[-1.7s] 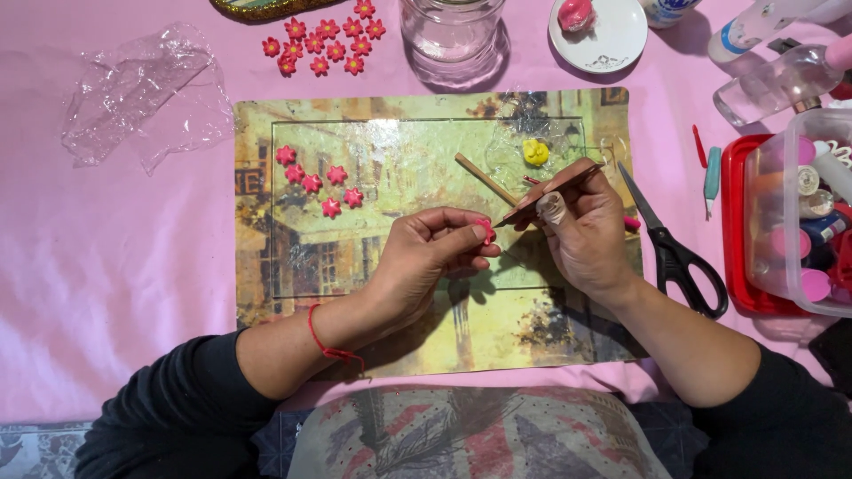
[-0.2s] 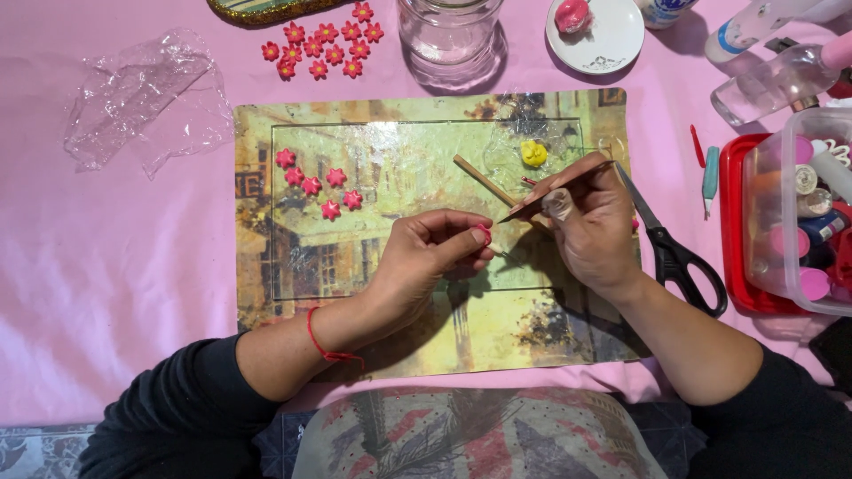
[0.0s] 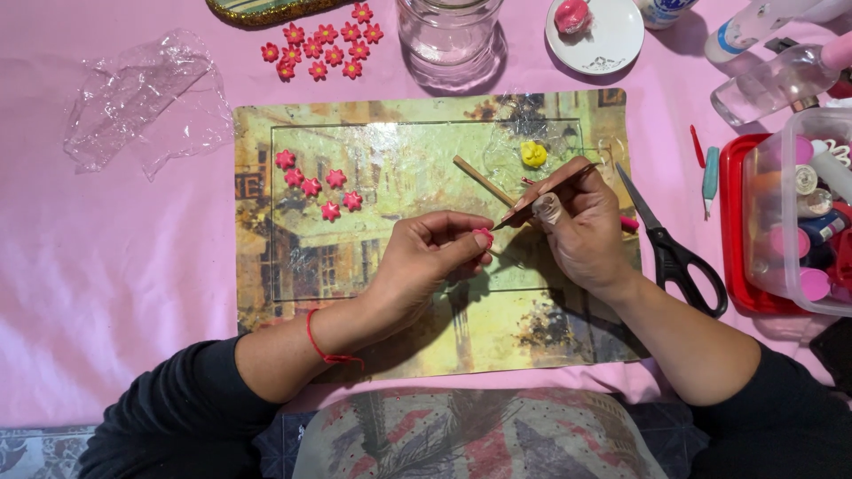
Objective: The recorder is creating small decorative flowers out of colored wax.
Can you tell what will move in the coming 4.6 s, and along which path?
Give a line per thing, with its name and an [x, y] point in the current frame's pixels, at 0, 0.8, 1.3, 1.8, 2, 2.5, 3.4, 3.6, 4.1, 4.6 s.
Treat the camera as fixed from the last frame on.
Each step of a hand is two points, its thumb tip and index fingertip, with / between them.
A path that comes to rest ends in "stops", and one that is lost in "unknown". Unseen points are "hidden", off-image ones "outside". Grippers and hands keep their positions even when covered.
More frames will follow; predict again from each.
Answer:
flat metal cutting blade: [545, 196] [545, 200] [544, 202] [563, 188] [553, 192] [546, 198] [546, 201] [546, 199] [545, 204] [564, 185]
right hand: [538, 195]/[546, 193] [536, 198]/[544, 196] [530, 205]/[538, 203] [562, 185]/[567, 185] [549, 188]/[556, 189] [537, 199]/[545, 197] [538, 202]/[546, 198] [538, 201]/[546, 196] [527, 209]/[539, 206] [568, 184]/[572, 183]

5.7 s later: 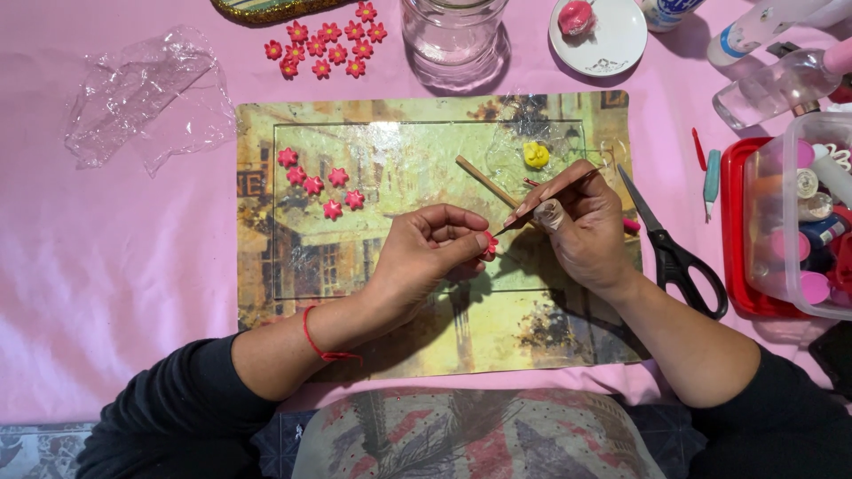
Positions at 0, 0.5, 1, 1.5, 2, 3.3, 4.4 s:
flat metal cutting blade: [549, 201] [548, 203] [565, 187] [551, 197] [547, 200] [558, 192] [542, 203]
right hand: [539, 201]/[546, 197] [529, 210]/[541, 205] [563, 186]/[571, 184] [541, 200]/[548, 197] [537, 205]/[544, 199] [550, 193]/[558, 190] [533, 206]/[540, 200]

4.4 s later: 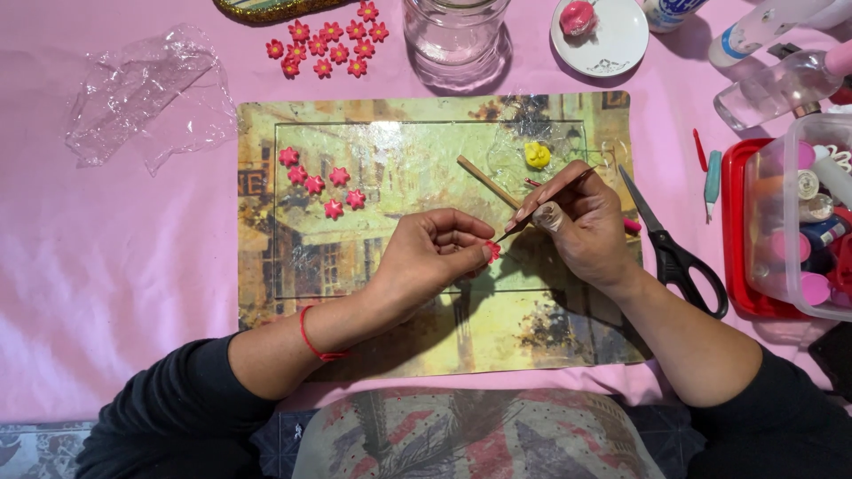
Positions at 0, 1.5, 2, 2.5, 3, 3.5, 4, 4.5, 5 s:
flat metal cutting blade: [545, 204] [560, 195] [585, 168] [582, 169] [596, 171] [592, 161] [590, 157] stops
small pink wax flower: [493, 250] [487, 248] [485, 243] [485, 234] [498, 215] hidden hidden hidden hidden
left hand: [492, 251]/[492, 234] [480, 239]/[484, 231] [487, 230]/[481, 222] [474, 199]/[487, 209] [467, 188]/[467, 177] outside outside outside [380, 2]/outside
right hand: [535, 207]/[542, 201] [548, 202]/[554, 198] [576, 164]/[587, 162] [567, 167]/[578, 162] [571, 169]/[582, 163] [567, 164]/[577, 159] [566, 164]/[572, 158] stops

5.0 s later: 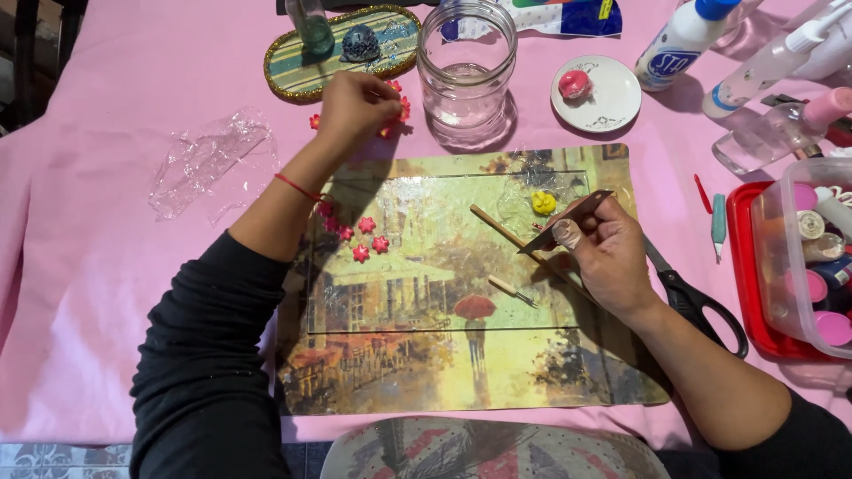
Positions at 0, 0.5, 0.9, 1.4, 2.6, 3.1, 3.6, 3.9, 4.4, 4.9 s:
flat metal cutting blade: [567, 220] [564, 222] [600, 209] [597, 193] [574, 220] stops
small pink wax flower: [366, 225] [366, 225] [366, 225] hidden [390, 226] [489, 293] [462, 331] [461, 310] [437, 277] [435, 281]
left hand: [399, 106]/[401, 102] [402, 114]/[406, 108] [373, 127]/[378, 131] [382, 248]/[376, 245] [409, 230]/[396, 190] [500, 308]/[494, 287] [452, 242]/[532, 259] [444, 235]/[531, 258] [373, 206]/[497, 203] [384, 209]/[503, 213]
right hand: [556, 227]/[563, 218] [552, 229]/[559, 222] [589, 214]/[591, 206] [617, 207]/[606, 190] [536, 253]/[530, 245] [496, 293]/[491, 293] [460, 320]/[468, 316] [469, 310]/[465, 301] [537, 280]/[542, 268] [574, 247]/[575, 243]

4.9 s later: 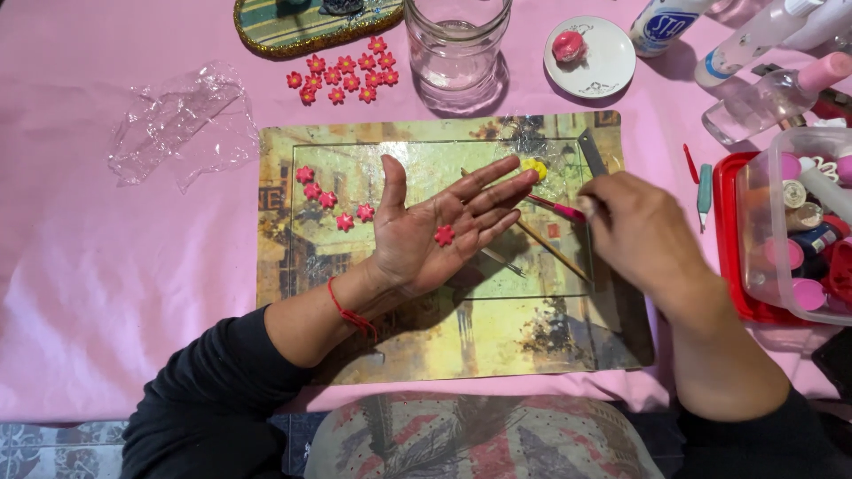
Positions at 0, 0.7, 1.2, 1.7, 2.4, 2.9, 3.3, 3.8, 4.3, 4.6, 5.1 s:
small pink wax flower: [445, 236] [446, 241] [453, 249] [451, 249] [455, 253] hidden hidden hidden hidden hidden hidden
pink crochet hook: [574, 214] [602, 188] [528, 269] [527, 274] [539, 287] [535, 285] [537, 281] stops
left hand: [387, 157]/[514, 163] [392, 167]/[513, 173] [400, 171]/[530, 180] [400, 174]/[526, 179] [416, 175]/[530, 196] [402, 59]/[390, 81] [366, 71]/[394, 57] [360, 76]/[391, 50] [368, 87]/[390, 67] [360, 79]/[376, 57] [365, 76]/[375, 56]
right hand: [584, 201]/[583, 197] [587, 201]/[605, 190] [498, 255]/[492, 243] [489, 272]/[500, 262] [568, 310]/[506, 266] [523, 285]/[502, 268] [525, 287]/[502, 269] [525, 285]/[504, 263] stops

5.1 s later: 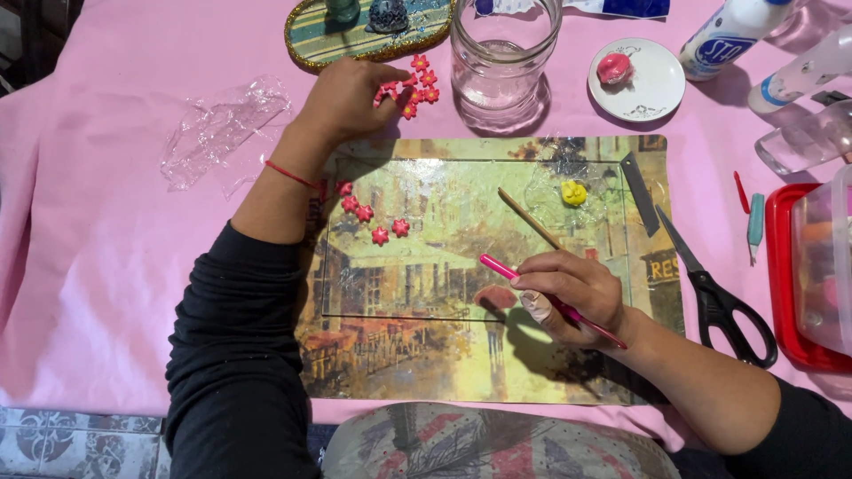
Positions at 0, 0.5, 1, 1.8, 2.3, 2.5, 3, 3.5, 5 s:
small pink wax flower: hidden hidden hidden hidden hidden [329, 139] [487, 257] [481, 270] [478, 263]
pink crochet hook: [550, 301] [550, 301] [549, 302] [548, 300] [559, 304] [555, 293] [564, 316] [557, 311] [548, 311]
left hand: [399, 95]/[410, 76] [369, 93]/[391, 86] [356, 98]/[375, 101] [324, 88]/[359, 78] [308, 54]/[339, 40] [264, 58]/[346, 56] [446, 172]/[565, 188] [438, 188]/[564, 201] [431, 205]/[552, 196]
right hand: [538, 303]/[518, 282] [537, 304]/[518, 283] [537, 305]/[517, 285] [535, 304]/[515, 283] [550, 316]/[524, 286] [533, 296]/[526, 275] [541, 311]/[535, 292] [517, 301]/[532, 290] [511, 304]/[531, 292]

